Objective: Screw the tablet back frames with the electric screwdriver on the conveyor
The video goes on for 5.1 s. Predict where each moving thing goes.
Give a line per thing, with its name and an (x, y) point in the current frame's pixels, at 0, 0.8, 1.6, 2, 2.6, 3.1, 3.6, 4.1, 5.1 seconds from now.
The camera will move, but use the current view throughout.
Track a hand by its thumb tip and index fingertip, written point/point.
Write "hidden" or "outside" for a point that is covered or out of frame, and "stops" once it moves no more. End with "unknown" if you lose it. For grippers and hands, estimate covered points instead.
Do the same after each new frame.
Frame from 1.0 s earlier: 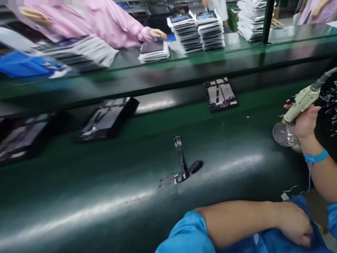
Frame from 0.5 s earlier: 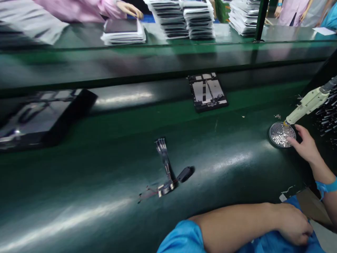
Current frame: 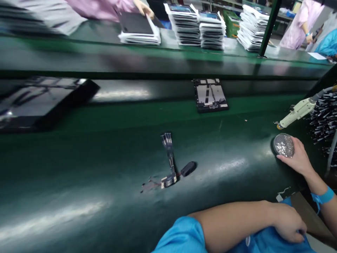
round perforated screw tray: (283, 145) (280, 152) stops
left hand: (303, 243)/(300, 236) (303, 242)/(300, 233) (306, 244)/(304, 237) (307, 244)/(305, 236) (307, 245)/(304, 238) (308, 245)/(305, 239) stops
right hand: (277, 153)/(288, 135) (277, 165)/(285, 147) (275, 163)/(277, 146) (270, 164)/(270, 146) (276, 162)/(274, 146) (275, 168)/(272, 151) (278, 160)/(276, 145) (281, 177)/(276, 157) (278, 163)/(275, 147)

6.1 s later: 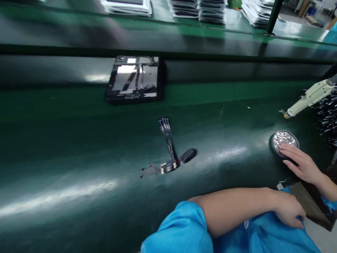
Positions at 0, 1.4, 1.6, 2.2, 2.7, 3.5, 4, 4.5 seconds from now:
right hand: (286, 159)/(279, 151) (280, 155)/(278, 138) (279, 169)/(275, 148) (279, 167)/(275, 147) (283, 170)/(278, 151) (278, 161)/(274, 143) (279, 154)/(277, 139) (277, 154)/(274, 138)

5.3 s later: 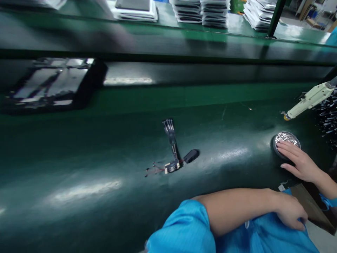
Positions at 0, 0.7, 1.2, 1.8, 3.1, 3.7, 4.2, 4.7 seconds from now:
right hand: (281, 163)/(275, 148) (280, 160)/(275, 146) (282, 168)/(279, 149) (279, 162)/(279, 142) (284, 157)/(282, 142) (279, 162)/(275, 145) (282, 155)/(280, 140) (280, 154)/(278, 141)

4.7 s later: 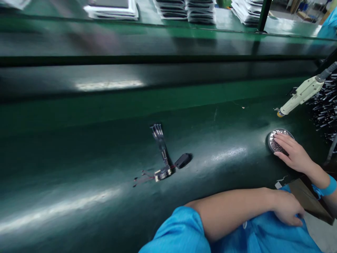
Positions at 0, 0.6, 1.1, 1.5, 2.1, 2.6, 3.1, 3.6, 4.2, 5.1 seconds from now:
pale green electric screwdriver: (301, 96) (301, 96) (301, 96) (301, 96) (301, 96) (301, 96) (301, 116) (300, 116) (299, 104) (300, 95)
left hand: (303, 229)/(300, 220) (303, 230)/(300, 221) (303, 229)/(301, 221) (303, 229)/(301, 222) (304, 229)/(301, 221) (304, 230)/(301, 221) (305, 230)/(302, 223) (306, 230)/(303, 223) (313, 213)/(311, 210) (311, 211)/(310, 209)
right hand: (276, 152)/(272, 139) (275, 149)/(272, 138) (275, 149)/(272, 140) (277, 139)/(271, 138) (280, 137)/(276, 136) (287, 116)/(299, 103) (285, 122)/(285, 120) (284, 121)/(285, 120) (284, 110)/(286, 107) (272, 156)/(270, 138)

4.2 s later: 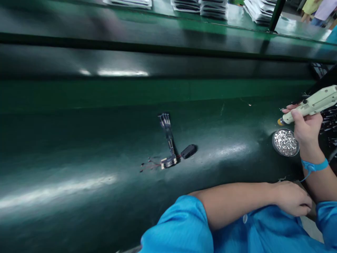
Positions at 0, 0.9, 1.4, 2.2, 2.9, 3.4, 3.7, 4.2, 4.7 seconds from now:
pale green electric screwdriver: (311, 104) (317, 96) stops
right hand: (292, 109)/(294, 108) (275, 155)/(274, 137) (277, 152)/(277, 135) (283, 159)/(282, 141) (290, 134)/(284, 138) (294, 131)/(287, 134) (289, 135)/(284, 137) (286, 136)/(288, 145) (281, 162)/(281, 142)

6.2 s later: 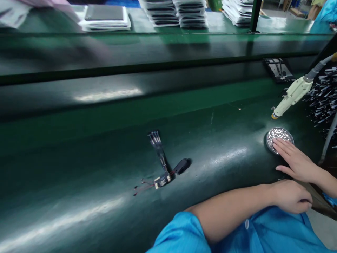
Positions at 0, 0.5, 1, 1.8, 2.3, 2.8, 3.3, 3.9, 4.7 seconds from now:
round perforated screw tray: (279, 141) (279, 141) (279, 141) (278, 142) (283, 141) (277, 144) (272, 147) (275, 142) (277, 132)
right hand: (277, 164)/(274, 143) (272, 163)/(268, 142) (280, 164)/(277, 144) (273, 152)/(282, 132) (272, 151)/(285, 131) (268, 153)/(282, 132) (265, 158)/(273, 137) (275, 155)/(271, 134) (273, 143)/(279, 121)

